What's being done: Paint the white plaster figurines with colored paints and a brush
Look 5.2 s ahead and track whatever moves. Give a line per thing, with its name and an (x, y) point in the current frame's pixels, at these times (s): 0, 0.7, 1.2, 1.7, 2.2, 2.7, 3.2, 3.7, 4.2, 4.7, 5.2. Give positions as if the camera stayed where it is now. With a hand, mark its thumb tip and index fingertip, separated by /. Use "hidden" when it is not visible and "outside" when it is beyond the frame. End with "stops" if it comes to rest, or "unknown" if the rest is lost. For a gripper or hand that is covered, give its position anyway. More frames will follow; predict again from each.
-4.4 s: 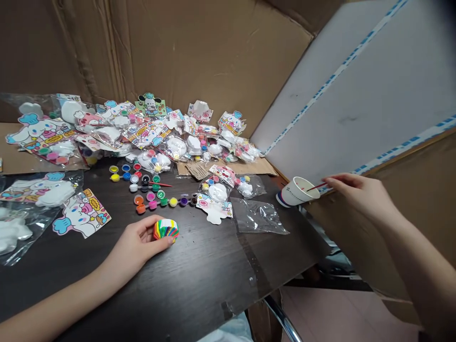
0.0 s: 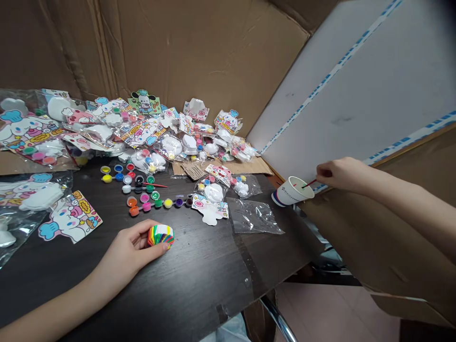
rainbow-painted plaster figurine: (161, 236) (162, 235) (161, 235) (161, 235) (161, 235) (162, 234) (156, 235) (156, 235) (158, 235) (154, 225) (150, 220)
thin red paintbrush: (312, 181) (313, 185) (313, 187) (316, 186) (318, 183) (322, 180) (259, 190) (186, 196) (181, 185) stops
left hand: (170, 246)/(169, 235) (170, 245)/(168, 234) (170, 244)/(168, 237) (172, 244)/(169, 236) (172, 244)/(169, 236) (171, 244)/(169, 235) (170, 246)/(165, 236) (169, 244)/(161, 236) (168, 244)/(163, 240) (165, 233)/(159, 228) (164, 221)/(161, 219)
right hand: (318, 176)/(325, 181) (297, 191)/(306, 194) (319, 181)/(317, 187) (319, 178)/(326, 181) (315, 176)/(329, 183) (324, 176)/(340, 177) (269, 187)/(288, 199) (180, 200)/(192, 194) (179, 177)/(184, 184) (179, 175)/(178, 179) (175, 181)/(174, 184)

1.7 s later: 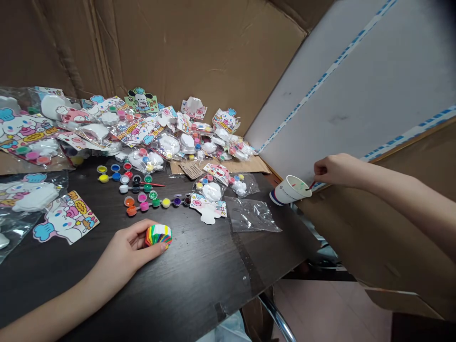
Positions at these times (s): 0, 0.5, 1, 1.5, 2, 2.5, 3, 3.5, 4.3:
rainbow-painted plaster figurine: (159, 235) (159, 235) (160, 234) (154, 235) (154, 235) (156, 235) (151, 225) (148, 220) (151, 225)
thin red paintbrush: (313, 184) (315, 181) (319, 178) (257, 189) (184, 196) (179, 185) (179, 181) (177, 183) (176, 186)
left hand: (170, 244)/(167, 236) (170, 244)/(167, 236) (169, 244)/(167, 235) (168, 246)/(163, 236) (167, 244)/(159, 236) (166, 244)/(161, 240) (163, 233)/(157, 228) (162, 221)/(159, 219) (166, 230)/(161, 226)
right hand: (316, 177)/(323, 180) (311, 174)/(325, 181) (321, 175)/(336, 176) (267, 186)/(285, 198) (178, 200)/(189, 194) (177, 177)/(182, 183) (176, 174)/(176, 179) (172, 181)/(171, 184) (173, 183)/(172, 190)

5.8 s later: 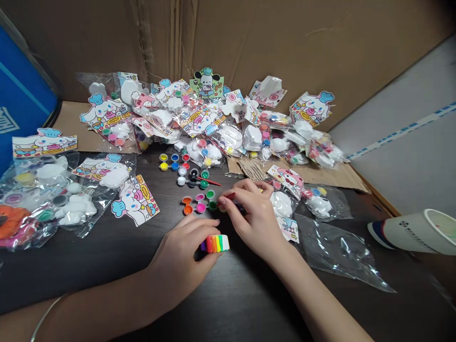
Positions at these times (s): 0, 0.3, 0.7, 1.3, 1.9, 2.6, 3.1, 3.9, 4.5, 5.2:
rainbow-painted plaster figurine: (215, 243) (215, 245) (216, 245) (215, 247) (218, 245) (222, 247) (223, 250) stops
thin red paintbrush: (228, 197) (227, 198) (227, 199) (225, 200) (253, 214) (262, 232) (255, 237) (255, 235) (255, 237) (260, 228)
left hand: (216, 244)/(221, 239) (211, 241)/(221, 241) (213, 244)/(221, 240) (215, 246)/(223, 248) (235, 259)/(218, 255) (233, 264)/(229, 254) (234, 267)/(232, 259) (234, 268)/(232, 262) (235, 270)/(232, 260) (236, 272)/(233, 262)
right hand: (220, 197)/(220, 206) (221, 197)/(219, 206) (220, 198)/(219, 207) (219, 199)/(218, 208) (252, 203)/(246, 214) (267, 223)/(255, 237) (257, 227)/(248, 241) (257, 228)/(246, 240) (256, 228)/(247, 243) (258, 221)/(248, 233)

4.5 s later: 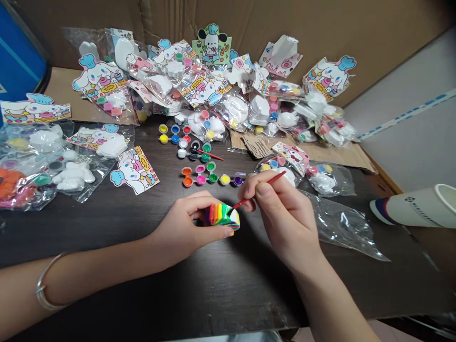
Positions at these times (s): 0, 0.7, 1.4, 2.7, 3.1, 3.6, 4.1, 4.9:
thin red paintbrush: (256, 193) (262, 185) (265, 194) (264, 189) (238, 133) (213, 138) (257, 143) (258, 192)
right hand: (259, 182)/(248, 201) (260, 177)/(249, 193) (267, 182)/(254, 201) (264, 178)/(249, 198) (236, 129)/(232, 142) (208, 141)/(207, 150) (254, 132)/(248, 151) (257, 183)/(245, 200)

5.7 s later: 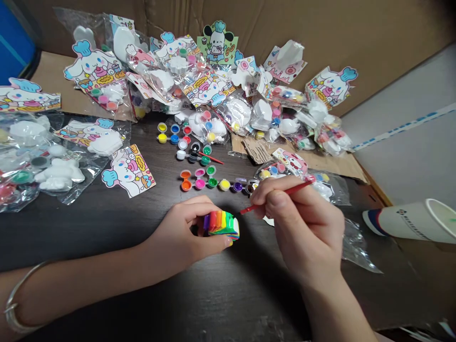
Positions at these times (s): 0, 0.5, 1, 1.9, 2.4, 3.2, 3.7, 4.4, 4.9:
thin red paintbrush: (274, 198) (217, 123) (213, 135) (267, 170) (259, 190) (251, 194) (252, 194) (254, 192) (260, 193)
right hand: (268, 190)/(255, 207) (211, 124)/(215, 141) (205, 138)/(210, 152) (272, 150)/(259, 171) (259, 177)/(250, 196) (248, 182)/(242, 200) (248, 183)/(243, 201) (250, 185)/(244, 203) (255, 187)/(246, 205)

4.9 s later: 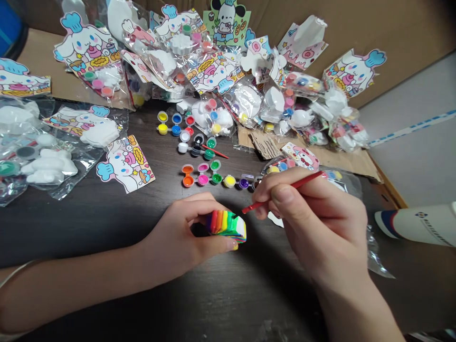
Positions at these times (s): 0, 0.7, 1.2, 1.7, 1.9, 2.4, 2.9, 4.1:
rainbow-painted plaster figurine: (228, 226) (225, 229) (224, 227) (212, 208) (213, 208) (212, 202) (218, 207) (220, 209)
thin red paintbrush: (276, 194) (285, 190) (292, 178) (221, 125) (221, 127) (275, 140) (276, 180) (275, 181)
left hand: (241, 242)/(235, 235) (238, 246)/(239, 236) (232, 246)/(234, 235) (219, 218)/(216, 218) (219, 219)/(217, 218) (222, 215)/(218, 205) (231, 221)/(221, 203) (231, 223)/(223, 208)
right hand: (271, 186)/(259, 207) (275, 182)/(263, 206) (289, 165)/(274, 193) (214, 125)/(216, 143) (213, 131)/(214, 146) (273, 126)/(260, 149) (273, 165)/(262, 192) (269, 169)/(260, 194)

